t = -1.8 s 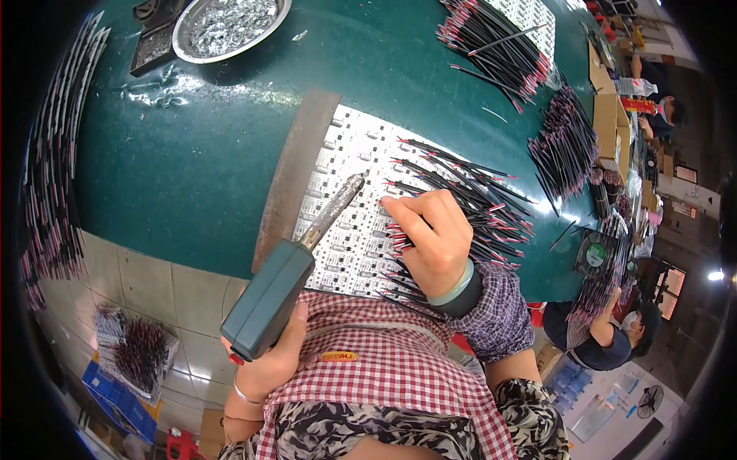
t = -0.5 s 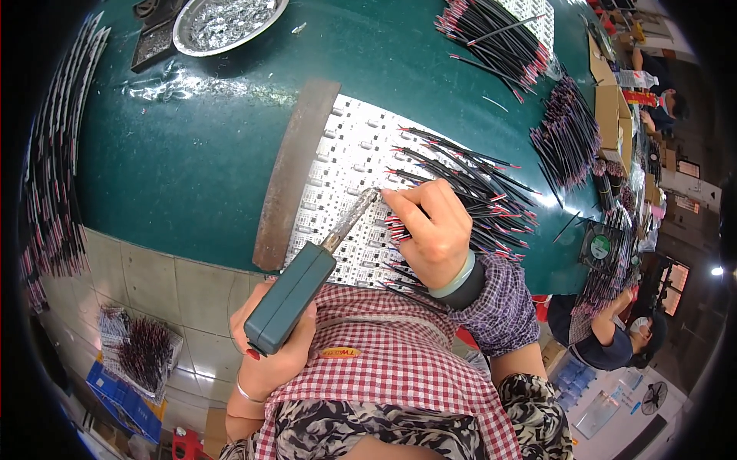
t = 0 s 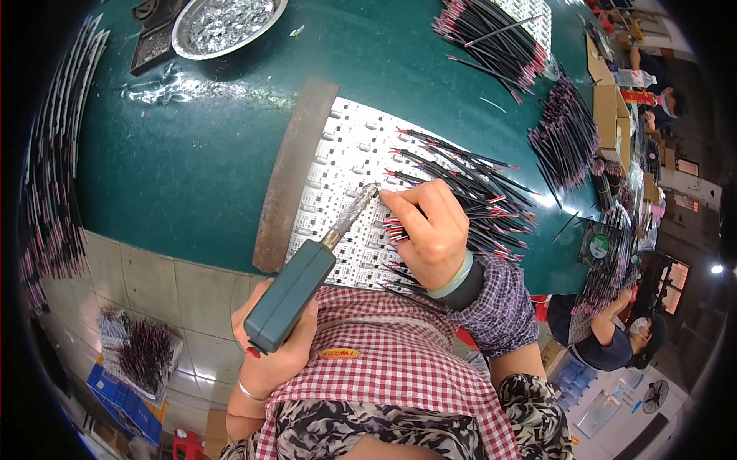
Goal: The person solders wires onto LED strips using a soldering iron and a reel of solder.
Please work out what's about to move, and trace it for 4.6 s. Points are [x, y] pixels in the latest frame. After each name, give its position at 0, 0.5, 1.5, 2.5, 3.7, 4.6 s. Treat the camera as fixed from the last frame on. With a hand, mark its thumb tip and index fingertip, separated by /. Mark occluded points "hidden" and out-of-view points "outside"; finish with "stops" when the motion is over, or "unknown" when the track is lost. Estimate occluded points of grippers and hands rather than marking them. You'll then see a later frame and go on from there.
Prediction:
green soldering gun: [299, 283] [290, 292] [284, 289] [277, 290] [292, 297] [292, 301]
left hand: [308, 307]/[302, 293] [304, 315]/[297, 298] [301, 311]/[293, 296] [301, 312]/[291, 296] [305, 319]/[298, 310] [303, 324]/[298, 316]
right hand: [406, 223]/[390, 194] [406, 222]/[389, 194] [408, 224]/[387, 194] [408, 222]/[395, 192] [400, 234]/[387, 210] [398, 235]/[385, 212]

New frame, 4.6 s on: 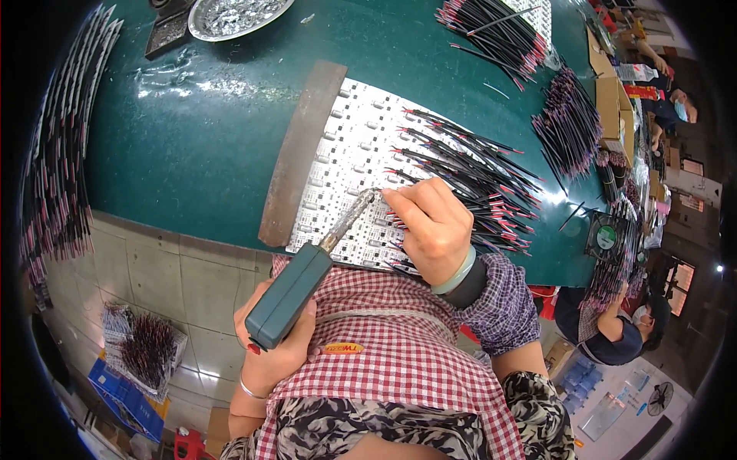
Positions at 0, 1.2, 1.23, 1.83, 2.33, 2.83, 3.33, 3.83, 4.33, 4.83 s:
green soldering gun: [297, 283] [281, 291] [283, 291] [273, 289] [250, 283] [282, 289] [297, 292] [288, 297] [286, 300] [297, 297]
left hand: [308, 307]/[304, 299] [300, 314]/[291, 301] [302, 312]/[293, 299] [300, 314]/[293, 297] [291, 317]/[268, 277] [305, 315]/[299, 304] [311, 315]/[305, 304] [306, 318]/[298, 305] [305, 321]/[297, 308] [310, 321]/[303, 310]
right hand: [405, 216]/[393, 191] [412, 217]/[398, 191] [411, 216]/[396, 191] [408, 215]/[393, 192] [407, 223]/[389, 182] [407, 229]/[390, 204] [410, 233]/[389, 206] [404, 229]/[391, 207] [406, 229]/[392, 208] [415, 231]/[389, 209]

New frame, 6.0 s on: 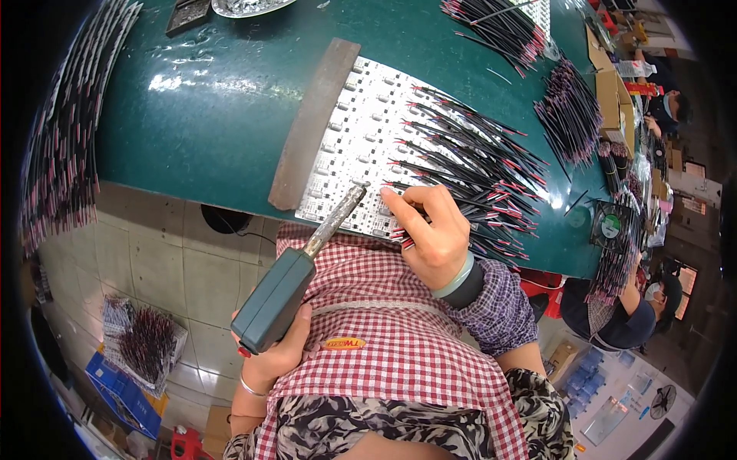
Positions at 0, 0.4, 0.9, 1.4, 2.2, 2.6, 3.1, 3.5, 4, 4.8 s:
green soldering gun: [282, 287] [290, 287] [286, 290] [297, 287] [297, 290] [275, 296] [267, 299] [281, 296] [288, 297] [296, 297]
small bunch of black wires with red tips: [402, 237] [399, 236] [397, 234] [398, 235] [400, 233] [403, 234] [402, 241] [386, 242] stops
right hand: [411, 225]/[391, 190] [408, 226]/[389, 198] [415, 226]/[388, 198] [408, 228]/[389, 200] [415, 225]/[387, 202] [415, 222]/[388, 202] [410, 227]/[382, 196] [399, 233]/[387, 215] [395, 235]/[385, 214] unknown

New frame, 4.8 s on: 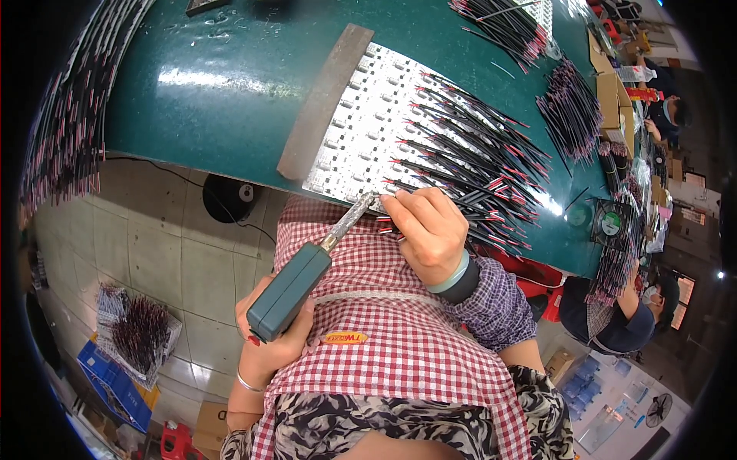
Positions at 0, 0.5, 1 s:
green soldering gun: [297, 281] [292, 284] [283, 288]

